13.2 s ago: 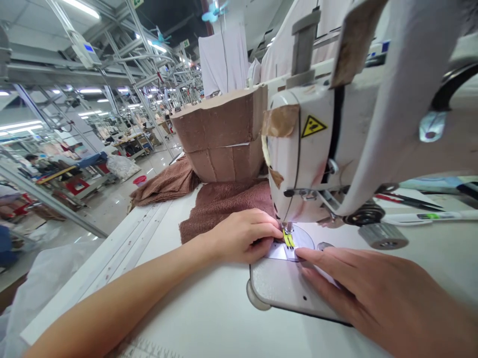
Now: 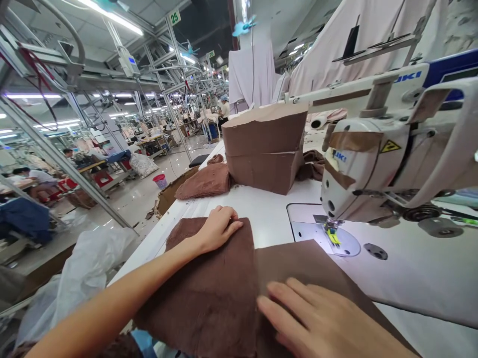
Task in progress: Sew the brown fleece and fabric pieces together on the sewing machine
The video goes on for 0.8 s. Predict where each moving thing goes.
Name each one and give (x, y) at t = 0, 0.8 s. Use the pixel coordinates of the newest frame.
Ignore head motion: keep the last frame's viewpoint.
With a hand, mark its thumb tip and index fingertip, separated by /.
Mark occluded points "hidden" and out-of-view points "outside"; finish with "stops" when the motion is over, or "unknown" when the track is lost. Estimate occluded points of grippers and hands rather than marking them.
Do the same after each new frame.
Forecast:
brown fleece piece: (205, 288) (253, 321)
smooth brown fabric piece: (306, 273) (319, 283)
left hand: (239, 223)/(236, 225) (273, 239)/(269, 241)
right hand: (290, 318)/(260, 308) (319, 338)/(300, 343)

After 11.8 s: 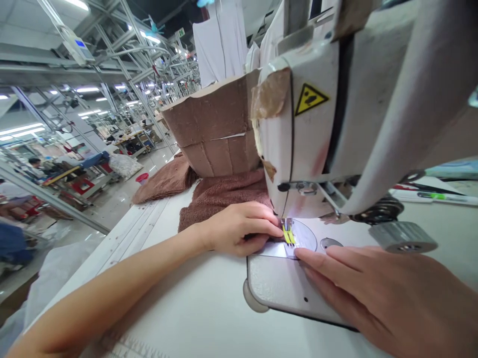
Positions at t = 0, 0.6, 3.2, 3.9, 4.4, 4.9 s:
brown fleece piece: (223, 197) (218, 197) outside (394, 311) (424, 326) (413, 299)
smooth brown fabric piece: hidden hidden (157, 289) outside outside (201, 298)
left hand: (269, 236)/(282, 242) (266, 234)/(279, 239) outside (278, 256)/(268, 265) (288, 268)/(279, 272) (304, 354)/(307, 314)

